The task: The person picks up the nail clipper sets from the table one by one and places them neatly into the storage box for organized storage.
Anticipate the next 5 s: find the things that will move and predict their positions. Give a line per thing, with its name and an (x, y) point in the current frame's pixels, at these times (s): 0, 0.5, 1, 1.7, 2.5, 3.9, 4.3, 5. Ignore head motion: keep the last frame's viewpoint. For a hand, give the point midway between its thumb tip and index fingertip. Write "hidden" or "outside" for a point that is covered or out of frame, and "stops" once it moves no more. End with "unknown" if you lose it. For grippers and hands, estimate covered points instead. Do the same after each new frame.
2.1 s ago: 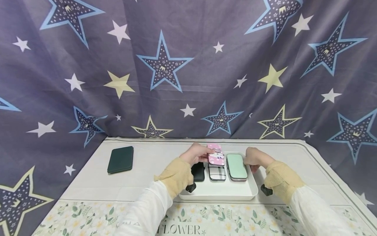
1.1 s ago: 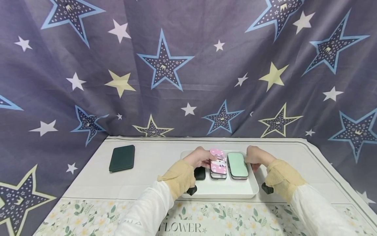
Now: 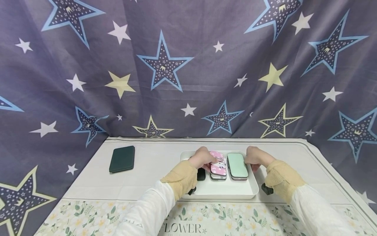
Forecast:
left hand: (210, 161) (208, 161) (207, 160) (197, 149) (166, 143) (123, 145) (118, 152) (118, 154)

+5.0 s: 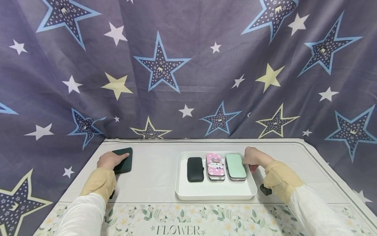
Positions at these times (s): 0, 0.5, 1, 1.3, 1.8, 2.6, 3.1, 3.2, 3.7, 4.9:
dark green nail clipper case: (121, 161) (121, 161) (120, 161) (120, 160) (121, 160) (125, 159) (130, 157) (132, 156) (141, 151) (171, 150)
left hand: (116, 156) (113, 156) (109, 156) (107, 156) (107, 157) (116, 156) (121, 155) (122, 154) (132, 148) (162, 146)

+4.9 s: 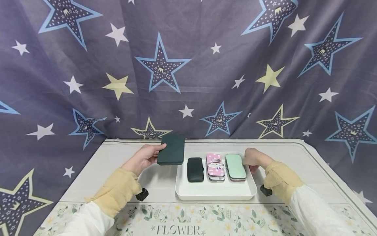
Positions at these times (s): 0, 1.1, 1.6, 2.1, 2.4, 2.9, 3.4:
dark green nail clipper case: (171, 150) (192, 161) (194, 162) (195, 164) (196, 165) (195, 165) hidden
left hand: (162, 146) (181, 156) stops

